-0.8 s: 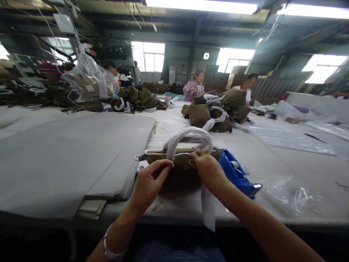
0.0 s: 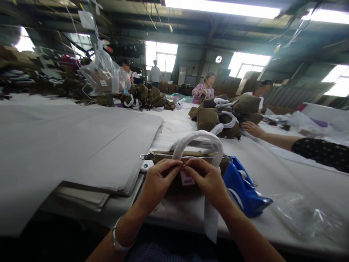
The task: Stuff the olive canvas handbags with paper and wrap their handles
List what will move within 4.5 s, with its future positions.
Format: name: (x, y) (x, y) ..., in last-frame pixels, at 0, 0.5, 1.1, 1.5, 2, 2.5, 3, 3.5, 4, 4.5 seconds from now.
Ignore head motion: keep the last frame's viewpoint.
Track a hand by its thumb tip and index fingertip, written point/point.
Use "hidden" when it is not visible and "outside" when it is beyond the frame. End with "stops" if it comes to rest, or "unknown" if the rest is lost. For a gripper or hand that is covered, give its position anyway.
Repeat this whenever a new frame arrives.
olive canvas handbag: (185, 176) (184, 175) (184, 176) (184, 176) (184, 176) (184, 175) (184, 175) (183, 174) (192, 179) (193, 176)
brown hang tag with barcode: (187, 175) (186, 174) (186, 173) (186, 173) (187, 172) (185, 170) (185, 169) (184, 168) (188, 174) (191, 169)
left hand: (180, 167)/(183, 164) (180, 168)/(181, 159) (180, 169)/(180, 160) (181, 168)/(181, 162) (181, 168)/(180, 162) (181, 168)/(181, 163) (180, 169)/(181, 163) (180, 166)/(178, 161) (159, 159)/(157, 149) (203, 132)/(208, 128)
right hand: (185, 168)/(185, 167) (184, 168)/(185, 167) (183, 169)/(184, 169) (185, 168)/(185, 165) (186, 167)/(186, 164) (185, 168)/(185, 166) (185, 170)/(182, 170) (184, 175)/(179, 164) (236, 178)/(232, 168) (220, 149)/(218, 135)

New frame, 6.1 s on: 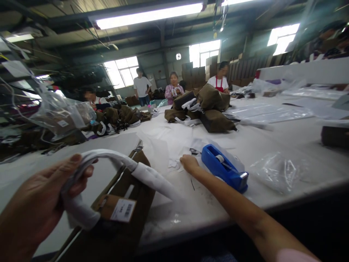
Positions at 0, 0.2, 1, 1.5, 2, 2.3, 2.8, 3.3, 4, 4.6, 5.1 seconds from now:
olive canvas handbag: (113, 217) (128, 214) (143, 216) (139, 224) (136, 227) (131, 232) (129, 235) (123, 240) (125, 238) (133, 231) (135, 227)
brown hang tag with barcode: (118, 209) (135, 200) (160, 200) (163, 204) stops
white wrapping strip: (177, 162) (185, 154) (188, 154) (145, 153) (141, 163) (138, 159) (134, 154) (131, 163) (133, 162) (137, 158) (139, 152)
left hand: (85, 156)/(89, 169) (109, 148)/(113, 161) (142, 149)/(148, 162) (136, 156)/(144, 152) (134, 154)/(137, 152) (135, 153)/(139, 147) (133, 151)/(136, 143) (132, 163)/(139, 156) (134, 157)/(135, 139) (133, 147)/(121, 131) (135, 140)/(130, 130)
right hand: (178, 161)/(179, 159) (185, 152)/(185, 153) (183, 149)/(183, 151) (138, 166)/(146, 173) (152, 167)/(155, 161) (152, 174)/(144, 154) (134, 157)/(140, 165) (122, 168)/(143, 175) (135, 161)/(137, 147) (146, 160)/(144, 159) (149, 158)/(144, 161)

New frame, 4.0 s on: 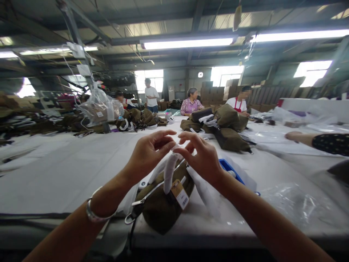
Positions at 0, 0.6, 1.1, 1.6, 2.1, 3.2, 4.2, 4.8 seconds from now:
olive canvas handbag: (165, 198) (168, 196) (170, 195) (169, 195) (175, 181) (176, 188) (177, 189) (177, 186)
brown hang tag with barcode: (180, 194) (180, 194) (180, 194) (180, 194) (168, 190) hidden hidden hidden
white wrapping strip: (175, 149) (177, 147) (178, 144) (185, 149) (181, 144) hidden hidden hidden
left hand: (178, 145)/(177, 134) (177, 138)/(169, 127) (180, 134)/(175, 127) (186, 146)/(180, 157) (182, 146)/(180, 138) (156, 174)/(156, 169) (177, 177)/(179, 168) (153, 186)/(150, 173)
right hand: (176, 149)/(178, 140) (182, 151)/(178, 151) (182, 151)/(176, 152) (201, 156)/(195, 153) (196, 168)/(203, 149) (203, 135)/(203, 130) (177, 179)/(176, 165) (201, 178)/(202, 172)

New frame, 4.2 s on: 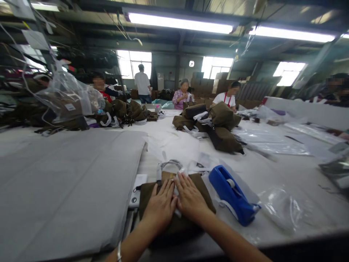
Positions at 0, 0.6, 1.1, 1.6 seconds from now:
olive canvas handbag: (176, 207) (176, 206) (239, 140) (269, 159)
left hand: (176, 194)/(177, 181) (148, 207)/(142, 189) (218, 164)/(204, 140) (194, 182)/(195, 180)
right hand: (176, 194)/(173, 176) (204, 196)/(203, 184) (288, 176)/(309, 156) (242, 201)/(233, 194)

